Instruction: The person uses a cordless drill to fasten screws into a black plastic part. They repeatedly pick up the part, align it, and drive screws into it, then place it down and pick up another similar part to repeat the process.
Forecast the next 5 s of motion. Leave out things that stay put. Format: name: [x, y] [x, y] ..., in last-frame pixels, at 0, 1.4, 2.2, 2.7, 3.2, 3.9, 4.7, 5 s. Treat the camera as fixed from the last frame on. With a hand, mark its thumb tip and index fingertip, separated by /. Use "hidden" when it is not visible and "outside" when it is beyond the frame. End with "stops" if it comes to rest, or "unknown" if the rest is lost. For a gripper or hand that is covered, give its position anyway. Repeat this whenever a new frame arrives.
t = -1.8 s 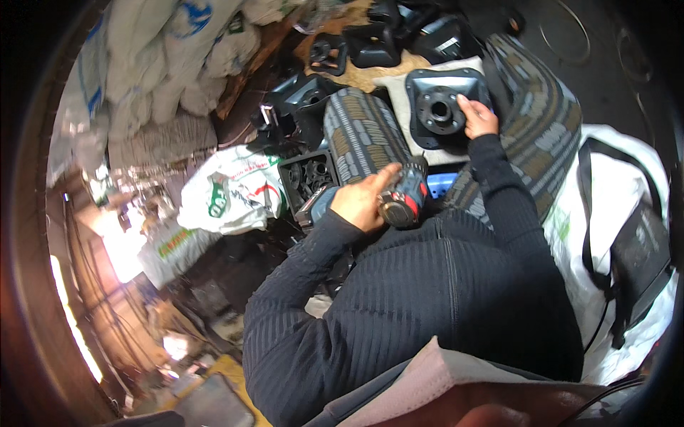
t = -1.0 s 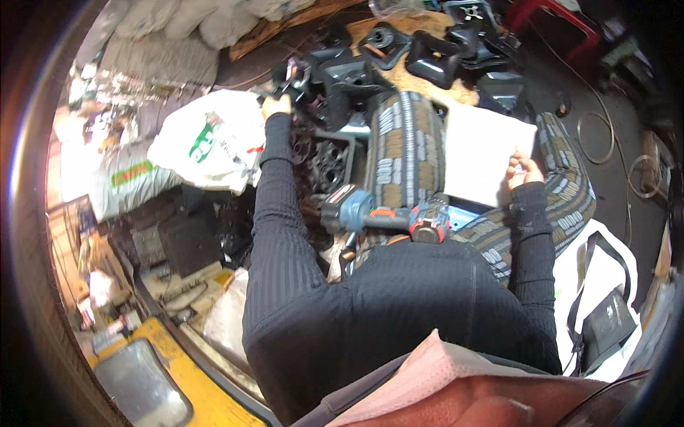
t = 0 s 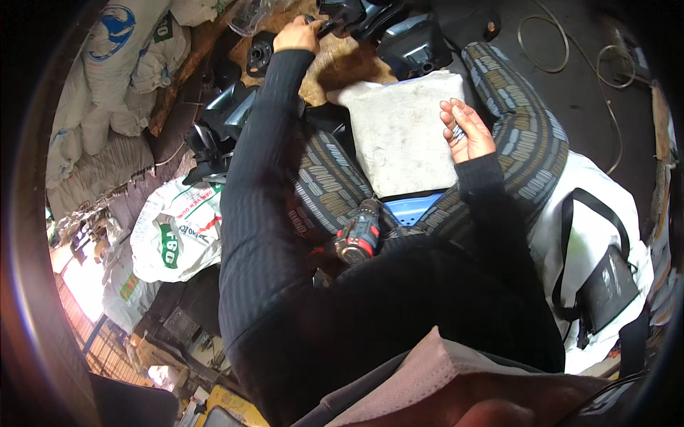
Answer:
blue and red cordless drill: [355, 238] [355, 238] [358, 236] [341, 228] [357, 245] [321, 166] [322, 151] [333, 151]
square black plastic horn: [347, 15] [422, 125] [411, 142] [417, 150] [417, 150] [409, 137] [419, 142] [420, 142]
round black flange with holes: hidden [227, 171] [416, 141] [417, 152] [417, 152] [406, 139] [401, 142] [408, 143]
handful of silver screws: [457, 132] [473, 133] [456, 154] hidden hidden hidden hidden hidden
left hand: [312, 34]/[320, 19] [246, 178]/[229, 177] [354, 252]/[355, 215] [364, 259]/[358, 238] [371, 265]/[361, 228] [346, 203]/[338, 168] [346, 188]/[338, 160] [354, 183]/[345, 150]
right hand: [458, 112]/[452, 104] [472, 113]/[468, 110] [454, 130]/[444, 124] [437, 163]/[423, 162] [425, 162]/[414, 171] [419, 130]/[422, 136] [409, 128]/[412, 137] [414, 132]/[419, 141]

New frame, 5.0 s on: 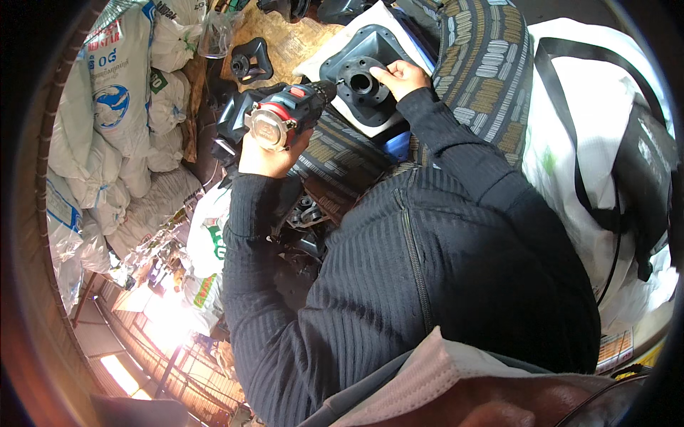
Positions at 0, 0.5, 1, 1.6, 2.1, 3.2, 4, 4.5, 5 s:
blue and red cordless drill: [286, 115] [297, 117] [305, 135] [329, 145] [326, 161] [294, 135] [310, 101] [310, 81] [318, 102]
handful of silver screws: hidden hidden [408, 86] [403, 93] [407, 117] hidden hidden hidden hidden
left hand: [308, 133]/[293, 110] [316, 133]/[302, 114] [331, 175]/[314, 145] [350, 181]/[333, 150] [341, 193]/[332, 172] [310, 160]/[299, 134] [321, 125]/[306, 106] [316, 103]/[309, 80] [327, 117]/[316, 97]
right hand: [370, 71]/[383, 78] [373, 75]/[383, 79] [401, 71]/[384, 58] [398, 73]/[368, 66] [388, 93]/[367, 92] [368, 52]/[386, 68] [372, 55]/[387, 72] [373, 57]/[385, 72] [370, 63]/[383, 77]

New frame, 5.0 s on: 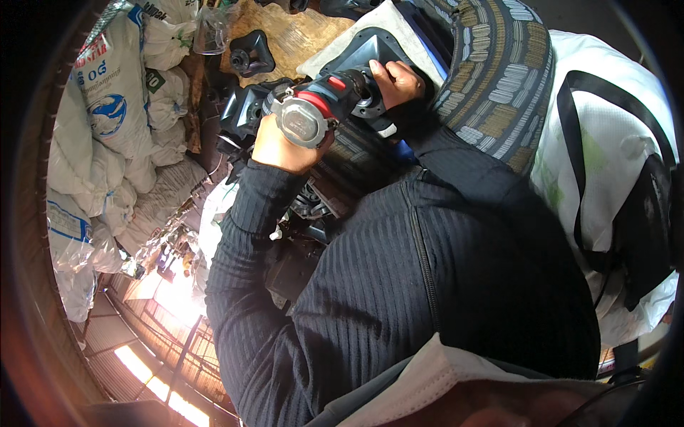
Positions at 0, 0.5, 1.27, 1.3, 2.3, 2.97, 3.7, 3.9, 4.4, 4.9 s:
blue and red cordless drill: [321, 105] [311, 160] [317, 172] [319, 172] [350, 173] [330, 132] [338, 134] [336, 139] [335, 169] [323, 169]
handful of silver screws: hidden [410, 86] [410, 128] [410, 128] [412, 118] hidden hidden hidden [404, 111] [411, 125]
left hand: [332, 133]/[319, 111] [341, 187]/[333, 171] [349, 208]/[335, 187] [349, 208]/[335, 188] [355, 200]/[344, 173] [345, 167]/[334, 145] [353, 158]/[349, 132] [354, 169]/[350, 148] [354, 201]/[346, 189] [348, 205]/[334, 186]
right hand: [375, 67]/[388, 80] [410, 68]/[388, 57] [386, 110]/[369, 105] [387, 107]/[371, 103] [394, 90]/[381, 91] [377, 71]/[380, 79] [379, 76]/[382, 83] [405, 66]/[395, 65] [404, 87]/[375, 87] [387, 101]/[372, 101]

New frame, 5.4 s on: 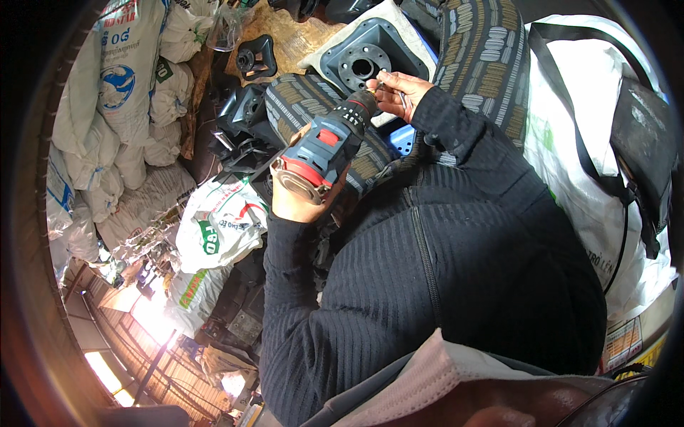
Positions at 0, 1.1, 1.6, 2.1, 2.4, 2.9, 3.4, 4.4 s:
blue and red cordless drill: [323, 149] [312, 134] [320, 146] [323, 139] [346, 183] [353, 182] stops
square black plastic horn: [369, 59] [368, 64] [368, 56] [365, 59] [367, 45] [206, 173] [237, 175] [214, 178]
round black flange with holes: [363, 67] [364, 72] [360, 76] [361, 77] [374, 50] [206, 135] hidden hidden
left hand: [342, 165]/[333, 144] [325, 152]/[309, 132] [326, 153]/[323, 117] [329, 145]/[334, 121] [348, 190]/[343, 145] [225, 178]/[229, 172] [223, 189]/[227, 196] [313, 187]/[306, 176]
right hand: [383, 74]/[376, 79] [384, 57]/[386, 62] [372, 67]/[380, 77] [375, 68]/[384, 78] [394, 41]/[406, 49] [279, 70]/[278, 76] [425, 5]/[417, 2] outside

